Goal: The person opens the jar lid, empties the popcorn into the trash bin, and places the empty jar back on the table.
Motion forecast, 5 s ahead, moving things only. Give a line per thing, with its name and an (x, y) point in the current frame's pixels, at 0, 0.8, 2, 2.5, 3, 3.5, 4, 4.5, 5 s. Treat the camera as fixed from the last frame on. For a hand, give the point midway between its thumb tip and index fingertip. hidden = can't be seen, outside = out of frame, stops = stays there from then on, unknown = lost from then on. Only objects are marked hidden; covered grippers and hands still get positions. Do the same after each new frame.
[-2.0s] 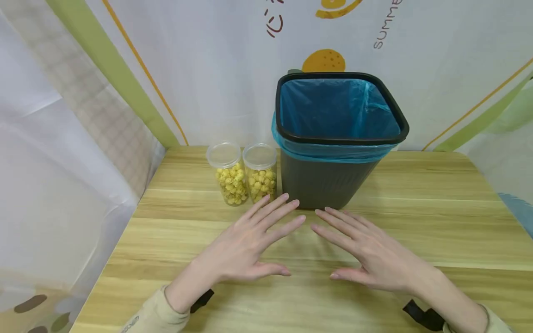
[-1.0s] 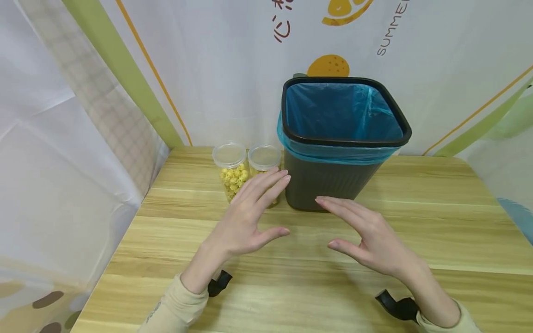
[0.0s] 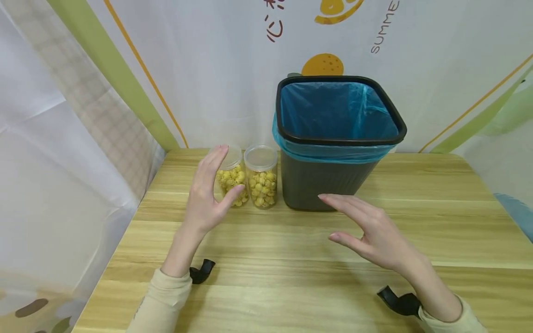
clear plastic jar: (231, 178) (231, 177) (226, 177) (219, 176) (224, 182) (249, 194) (273, 209) (291, 225) (297, 234)
clear round jar lid: (227, 155) (225, 157) (221, 154) (217, 146) (224, 144) (260, 161) (294, 185) (319, 207) (330, 220)
yellow popcorn: (232, 181) (234, 185) (228, 182) (220, 183) (225, 194) (252, 209) (277, 222) (294, 236) (300, 244)
left hand: (231, 167) (218, 159) (220, 169) (216, 168) (223, 172) (249, 185) (277, 202) (296, 222) (304, 230)
right hand: (322, 219) (325, 216) (329, 211) (331, 211) (336, 206) (342, 201) (342, 200) (336, 205) (328, 216)

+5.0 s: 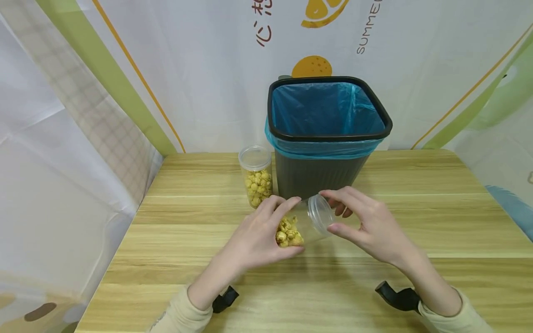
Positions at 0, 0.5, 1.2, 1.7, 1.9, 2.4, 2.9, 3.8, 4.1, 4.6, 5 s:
right hand: (320, 211) (315, 214) (315, 221) (318, 214) (317, 218) (318, 226) (317, 217) (317, 224) (317, 214) (315, 218) (319, 220)

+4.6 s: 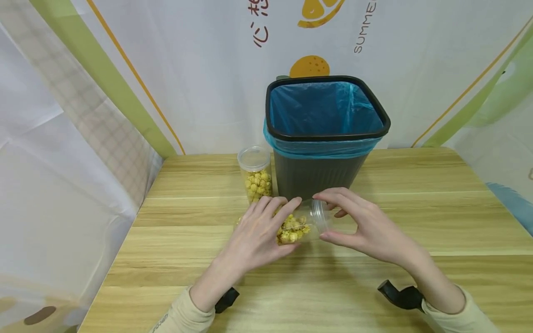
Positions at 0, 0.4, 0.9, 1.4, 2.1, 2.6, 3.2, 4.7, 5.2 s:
clear round jar lid: (320, 216) (323, 217) (336, 210) (352, 204) (370, 195) (379, 195) (380, 199) (378, 205) (380, 208)
right hand: (314, 218) (318, 219) (330, 211) (343, 205) (361, 198) (365, 196) (368, 200) (369, 203) (376, 181)

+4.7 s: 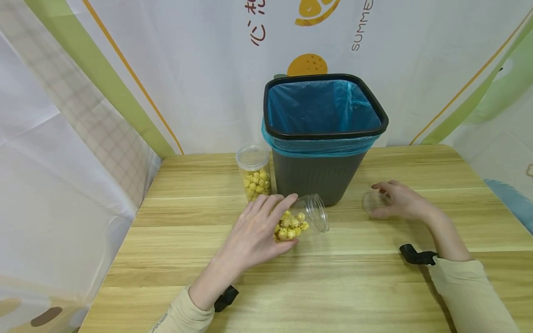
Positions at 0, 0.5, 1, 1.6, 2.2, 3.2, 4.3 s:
clear plastic jar: (287, 222) (285, 220) (284, 213) (282, 207) (274, 198) (264, 167) (259, 111)
yellow popcorn: (291, 227) (288, 224) (288, 217) (285, 211) (278, 202) (265, 172) (260, 119)
left hand: (293, 219) (291, 218) (290, 211) (288, 204) (280, 196) (267, 162) (264, 105)
right hand: (367, 201) (374, 179) (382, 156) (388, 128) (380, 108) (367, 110) (369, 109)

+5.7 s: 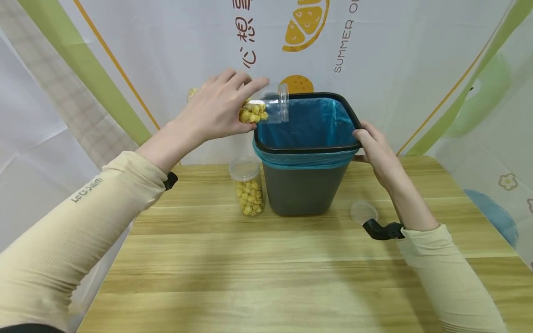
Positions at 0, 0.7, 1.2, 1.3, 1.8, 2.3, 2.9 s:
clear plastic jar: (244, 105) (245, 95) (249, 94) (249, 94) (251, 88) (254, 82) (264, 77)
yellow popcorn: (253, 113) (265, 109) (267, 107) (267, 107) (274, 108) (277, 112) (286, 132)
left hand: (257, 105) (260, 101) (263, 100) (263, 99) (265, 95) (269, 87) (273, 93)

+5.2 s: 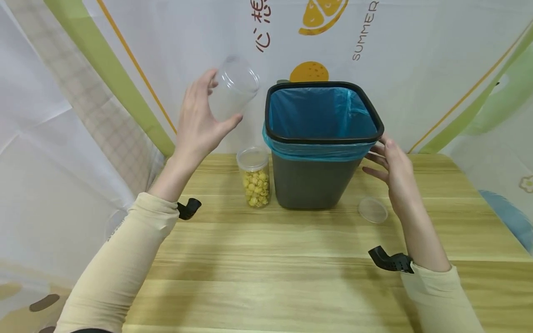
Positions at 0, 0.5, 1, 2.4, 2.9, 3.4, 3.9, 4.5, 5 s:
clear plastic jar: (228, 96) (217, 119) (215, 142) (217, 167) stops
left hand: (225, 93) (213, 119) (210, 139) (210, 161) (209, 162) (202, 157) (196, 148) (212, 148) (232, 154)
right hand: (374, 134) (380, 144) (374, 146) (372, 146) (373, 145) (376, 145) stops

